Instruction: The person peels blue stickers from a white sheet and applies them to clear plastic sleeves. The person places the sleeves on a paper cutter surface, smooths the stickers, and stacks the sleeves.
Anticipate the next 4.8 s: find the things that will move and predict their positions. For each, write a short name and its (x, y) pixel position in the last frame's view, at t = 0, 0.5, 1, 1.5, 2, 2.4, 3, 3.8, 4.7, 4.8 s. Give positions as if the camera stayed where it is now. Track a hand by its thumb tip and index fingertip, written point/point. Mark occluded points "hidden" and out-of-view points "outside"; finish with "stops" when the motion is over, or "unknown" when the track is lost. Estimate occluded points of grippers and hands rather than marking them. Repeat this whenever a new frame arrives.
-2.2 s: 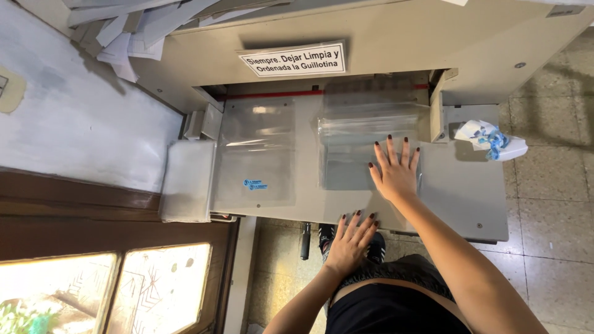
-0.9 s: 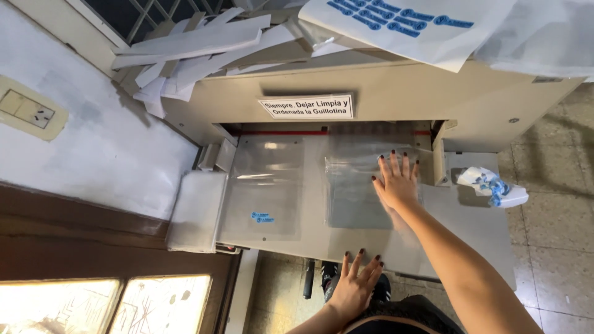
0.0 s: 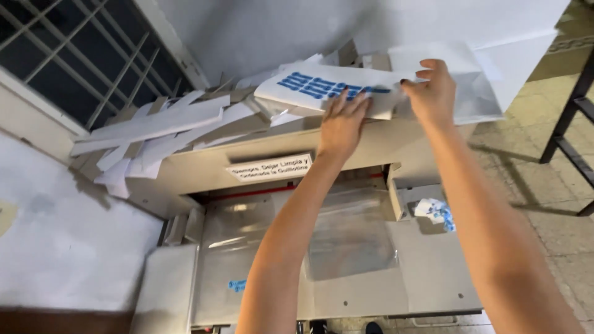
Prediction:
white sheet of blue stickers: (329, 90) (393, 159) (435, 234) (450, 224) (385, 98) (394, 114) (378, 81) (364, 118) stops
blue sticker: (376, 90) (421, 179) (444, 259) (278, 216) (261, 316) (312, 293) (323, 320) (359, 283) stops
blue sticker: (289, 85) (323, 151) hidden hidden hidden (348, 141) (332, 106) (339, 117) stops
left hand: (353, 117)/(369, 99) (402, 255)/(417, 210) (457, 283)/(453, 260) (281, 235)/(284, 231) (244, 325)/(251, 323) (301, 297)/(306, 299) (319, 315)/(317, 319) (359, 293)/(352, 251) (345, 283)/(340, 275) (344, 283)/(340, 275)
right hand: (404, 82)/(423, 66) (445, 196)/(448, 173) (460, 268)/(438, 236) (467, 238)/(469, 240) (449, 58)/(446, 71) (459, 69)/(463, 69) (444, 41)/(450, 38) (367, 284)/(366, 278) (363, 277)/(369, 280) (363, 279)/(369, 281)

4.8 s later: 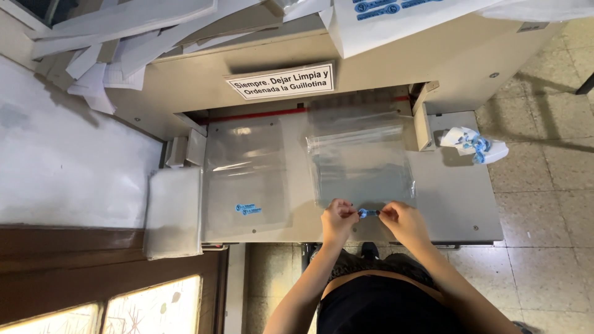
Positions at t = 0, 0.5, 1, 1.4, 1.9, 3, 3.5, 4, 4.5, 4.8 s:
left hand: (357, 215)/(352, 208) (358, 214)/(350, 205) (358, 215)/(349, 205) (358, 215)/(350, 205) (358, 215)/(351, 207) (358, 214)/(351, 204) (359, 215)/(353, 206) (357, 213)/(347, 211) (352, 208)/(344, 212) (356, 129)/(356, 126)
right hand: (376, 212)/(382, 214) (376, 214)/(381, 217) (377, 214)/(382, 216) (377, 214)/(382, 217) (378, 215)/(382, 217) (378, 215)/(383, 216) (378, 214)/(384, 216) (381, 211)/(394, 219) (386, 213)/(393, 219) (453, 120)/(456, 116)

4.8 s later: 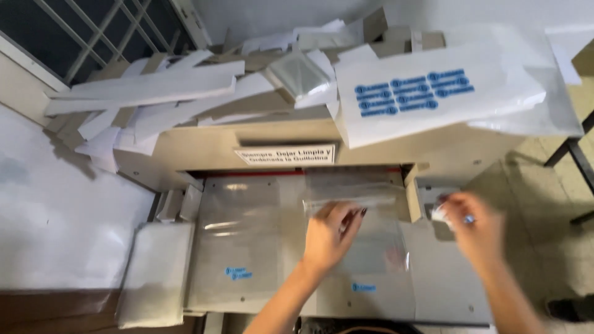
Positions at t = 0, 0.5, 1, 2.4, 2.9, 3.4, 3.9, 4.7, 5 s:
blue sticker: (365, 288) (365, 288) (365, 288) (365, 288) (365, 288) (365, 288) (365, 288) (361, 289) (369, 305)
blue sticker: (379, 111) (379, 111) (392, 110) hidden hidden hidden outside (424, 294) (461, 285)
left hand: (358, 213)/(359, 210) (389, 123)/(390, 96) (397, 109)/(393, 97) (382, 103)/(380, 108) (343, 68)/(348, 66) (331, 227)/(330, 221) outside (369, 333)/(375, 299) (367, 316)/(372, 315)
right hand: (446, 206)/(449, 202) (403, 124)/(395, 94) (404, 122)/(397, 96) unknown

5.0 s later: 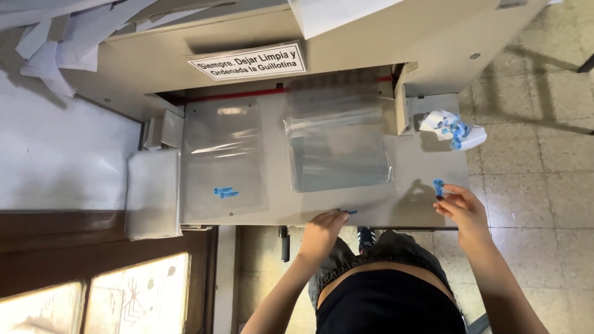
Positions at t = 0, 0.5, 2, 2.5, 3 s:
blue sticker: (349, 212) (198, 152) (221, 185) stops
blue sticker: (439, 189) (422, 178) (412, 171) (410, 174) (398, 169)
clear plastic sleeve: (340, 169) (252, 135) (222, 154) stops
left hand: (343, 219)/(347, 218) (190, 161)/(196, 152) (328, 190)/(328, 172) (325, 183)/(327, 181) (329, 199)/(330, 198)
right hand: (441, 199)/(443, 188) (426, 186)/(427, 177) (401, 183)/(433, 165) (402, 185)/(424, 167) (387, 183)/(408, 162)

